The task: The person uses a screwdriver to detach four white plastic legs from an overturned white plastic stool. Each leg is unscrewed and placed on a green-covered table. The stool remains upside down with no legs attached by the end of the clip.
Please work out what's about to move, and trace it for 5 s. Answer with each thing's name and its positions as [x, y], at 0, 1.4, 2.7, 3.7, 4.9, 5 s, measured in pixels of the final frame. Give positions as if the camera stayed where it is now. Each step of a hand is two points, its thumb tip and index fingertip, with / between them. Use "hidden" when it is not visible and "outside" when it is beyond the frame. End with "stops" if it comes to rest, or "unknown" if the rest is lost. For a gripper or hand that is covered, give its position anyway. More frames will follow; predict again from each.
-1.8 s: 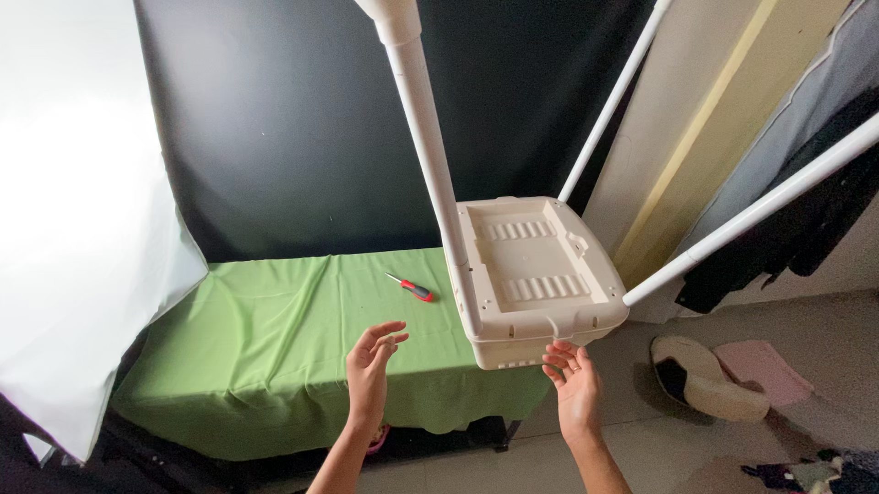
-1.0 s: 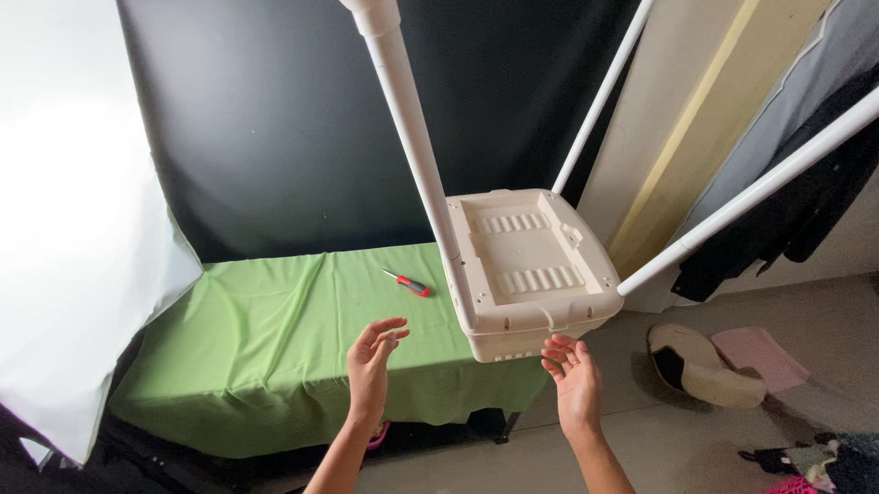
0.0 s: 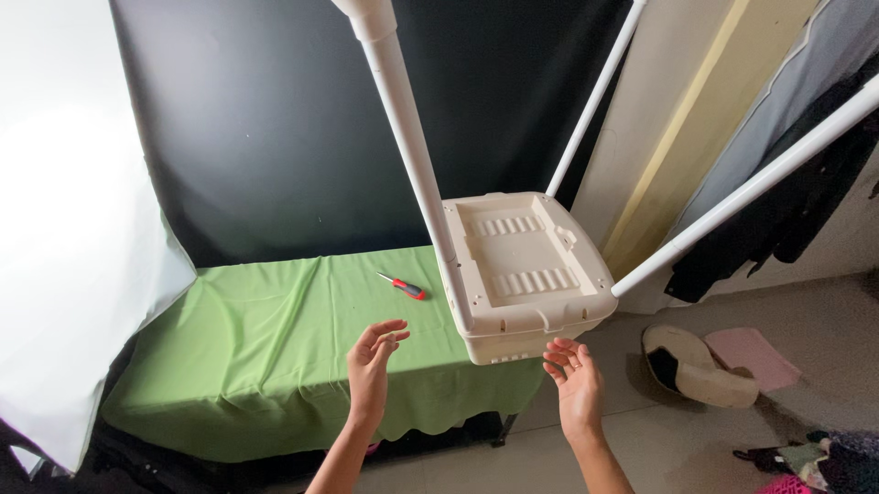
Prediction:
red and black screwdriver: [405, 287] [405, 287] [414, 292] [405, 350] [486, 276] [487, 276]
left hand: [392, 337]/[400, 324] [344, 304]/[352, 292] [355, 306]/[363, 290] [395, 326]/[401, 322] [438, 205]/[438, 229] [439, 203]/[437, 231]
right hand: [583, 348]/[559, 343] [405, 304]/[395, 311] [419, 306]/[429, 290] [407, 366]/[409, 358] [494, 292]/[477, 265] [497, 290]/[478, 265]

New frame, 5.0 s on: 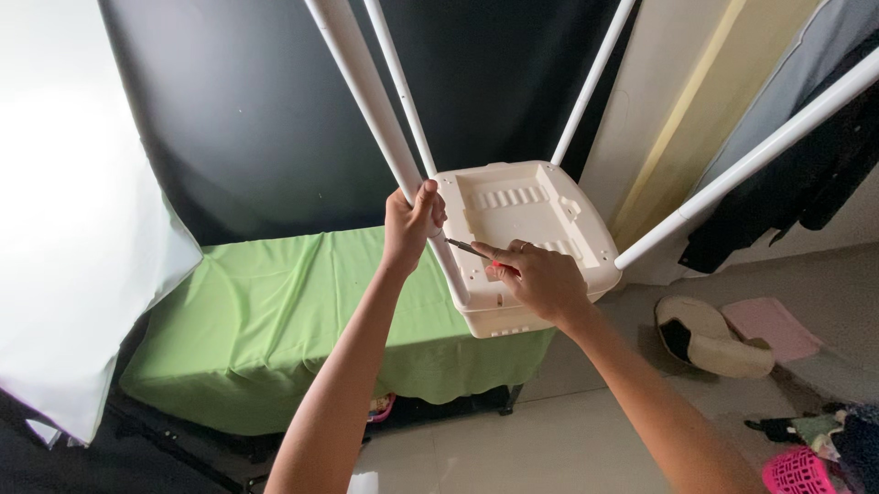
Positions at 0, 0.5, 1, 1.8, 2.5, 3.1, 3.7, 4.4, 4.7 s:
red and black screwdriver: [483, 255] [478, 249] [478, 248] [475, 249] [474, 249] [462, 235] stops
white leg with flared foot: [369, 89] [365, 84] [359, 84] [355, 80] stops
left hand: [431, 179]/[431, 209] [430, 178]/[433, 205] [427, 194]/[429, 204] [427, 191]/[426, 199] [428, 196]/[423, 198] [398, 181]/[405, 173] [428, 189]/[417, 176] [407, 205]/[412, 189] [407, 205]/[412, 187]
right hand: [494, 270]/[475, 244] [493, 261]/[473, 247] [489, 259]/[468, 244] [483, 264]/[467, 248] [481, 264]/[465, 249] [471, 259]/[451, 242] [477, 248]/[458, 229] [469, 253]/[449, 227] [471, 252]/[449, 228]

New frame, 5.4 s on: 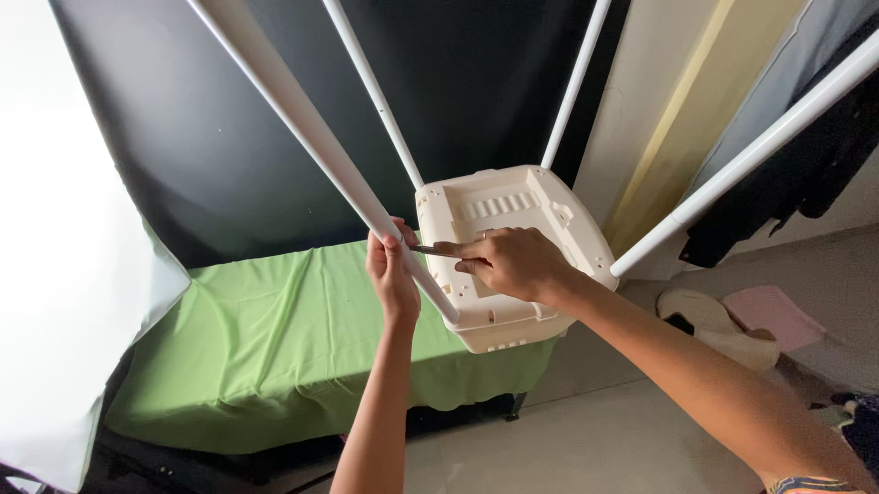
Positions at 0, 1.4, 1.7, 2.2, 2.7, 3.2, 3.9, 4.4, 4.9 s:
red and black screwdriver: [445, 251] [383, 127] [380, 129] [395, 90] [412, 45] [369, 134] [383, 314] [395, 321] [373, 240]
white leg with flared foot: [297, 110] [326, 97] [320, 98] [350, 88] [382, 76] [309, 119] [338, 288] [353, 285] [343, 289]
left hand: [387, 233]/[403, 220] [415, 229]/[410, 211] [427, 233]/[414, 213] [451, 241]/[438, 245] [439, 223]/[404, 186] [368, 232]/[360, 210] [377, 334]/[369, 337] [386, 340]/[359, 324] [361, 223]/[376, 219]
right hand: [459, 271]/[463, 265] [346, 175]/[365, 157] [339, 180]/[364, 162] [278, 72]/[311, 59] [354, 81]/[398, 73] [319, 175]/[362, 163] [362, 323]/[379, 323] [384, 311]/[391, 330] [377, 231]/[379, 245]

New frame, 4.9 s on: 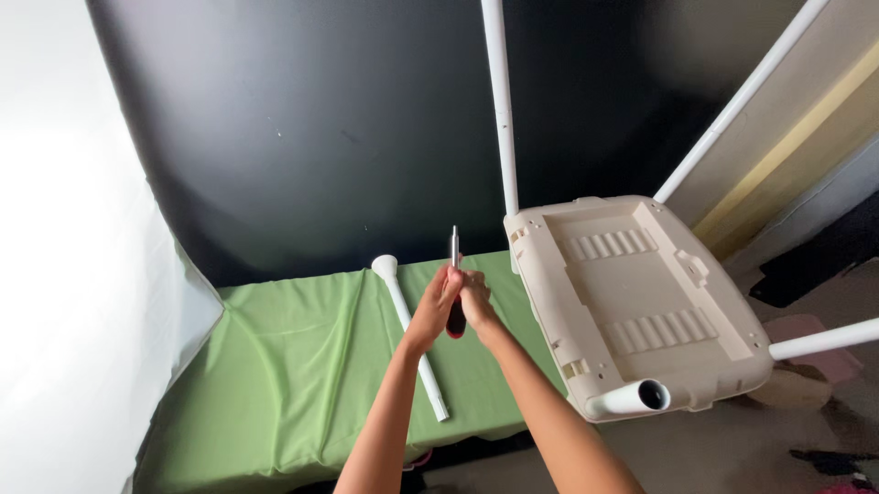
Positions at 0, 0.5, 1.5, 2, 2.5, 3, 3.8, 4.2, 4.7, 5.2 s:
red and black screwdriver: [455, 284] [460, 172] [461, 163] [458, 166] [454, 149] [455, 141] [418, 187] hidden hidden hidden
white leg with flared foot: [496, 58] [496, 58] [480, 35] [489, 30] [476, 32] [473, 34] [474, 19] [469, 18] [470, 33] [478, 26]
left hand: [452, 270]/[460, 260] [484, 188]/[480, 167] [489, 173]/[491, 158] [491, 163]/[498, 161] [475, 173]/[479, 158] [472, 169]/[480, 155] [478, 185]/[482, 144] [483, 166]/[492, 150] [388, 339]/[394, 313] [465, 176]/[434, 140]
right hand: [456, 271]/[452, 283] [512, 91]/[535, 84] [485, 107]/[488, 125] [496, 108]/[494, 120] [489, 116]/[486, 123] [486, 114]/[483, 114] [488, 109]/[487, 119] [489, 109]/[486, 121] [511, 108]/[488, 112] [519, 109]/[494, 119]

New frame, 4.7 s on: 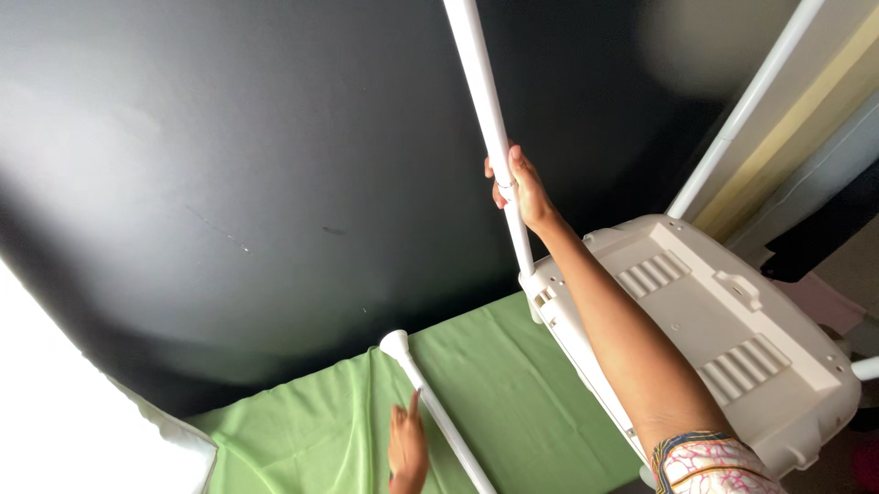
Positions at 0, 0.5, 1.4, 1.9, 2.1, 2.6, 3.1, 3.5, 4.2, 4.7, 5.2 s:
red and black screwdriver: hidden hidden hidden hidden [403, 462] [403, 462] [403, 462] [403, 462] [396, 458] outside outside
white leg with flared foot: [481, 85] [486, 73] [481, 46] [494, 32] [488, 45] [466, 296] [468, 392] [468, 392] [487, 398] stops
left hand: [417, 419]/[415, 388] [479, 235]/[431, 200] [516, 101]/[518, 125] [515, 61]/[511, 92] [506, 63]/[501, 90] [480, 335]/[475, 349] [488, 406]/[466, 402] [490, 412]/[454, 390] [393, 453]/[380, 443] outside/[531, 480] outside
right hand: [521, 149]/[488, 153] [528, 147]/[497, 161] [483, 195]/[491, 186] [485, 189]/[494, 194] [486, 188]/[494, 190] [490, 234]/[501, 203] [509, 271]/[525, 221] [528, 313]/[534, 275] [543, 365]/[551, 325] [536, 487]/[529, 459] outside

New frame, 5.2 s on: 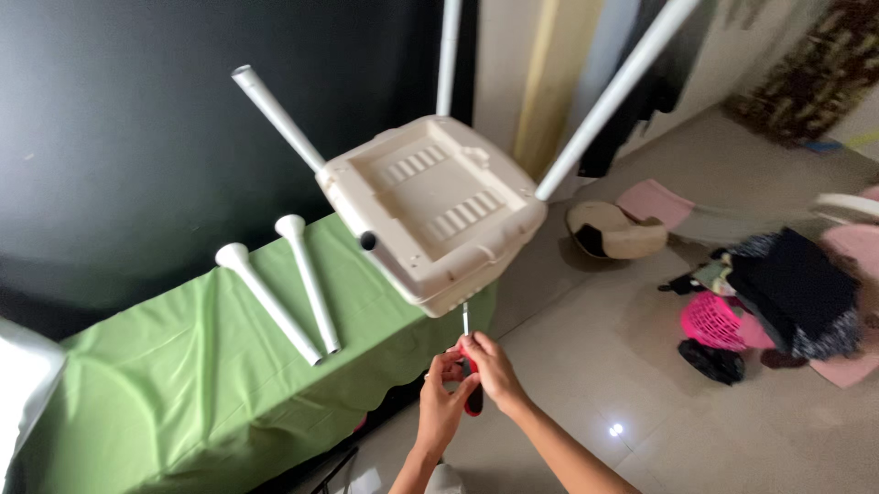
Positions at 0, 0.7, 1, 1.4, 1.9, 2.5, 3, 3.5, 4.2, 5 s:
red and black screwdriver: [470, 362] [671, 171] [693, 100] [726, 46] [753, 33] [751, 37] [761, 35] [765, 42] [760, 49] [771, 39]
left hand: [476, 377]/[459, 358] [569, 152]/[552, 133] [580, 120]/[566, 111] [565, 114]/[555, 120] [568, 109]/[554, 113] [567, 108]/[555, 114] [561, 112]/[551, 115] [572, 114]/[557, 113] [575, 109]/[561, 108] [581, 104]/[570, 105]
right hand: [467, 338]/[457, 351] [609, 214]/[606, 219] [608, 174]/[609, 167] [604, 144]/[594, 133] [602, 141]/[590, 130] [601, 143]/[589, 132] [602, 139]/[589, 131] [602, 139]/[589, 135] [598, 142]/[586, 141] [605, 134]/[590, 133]

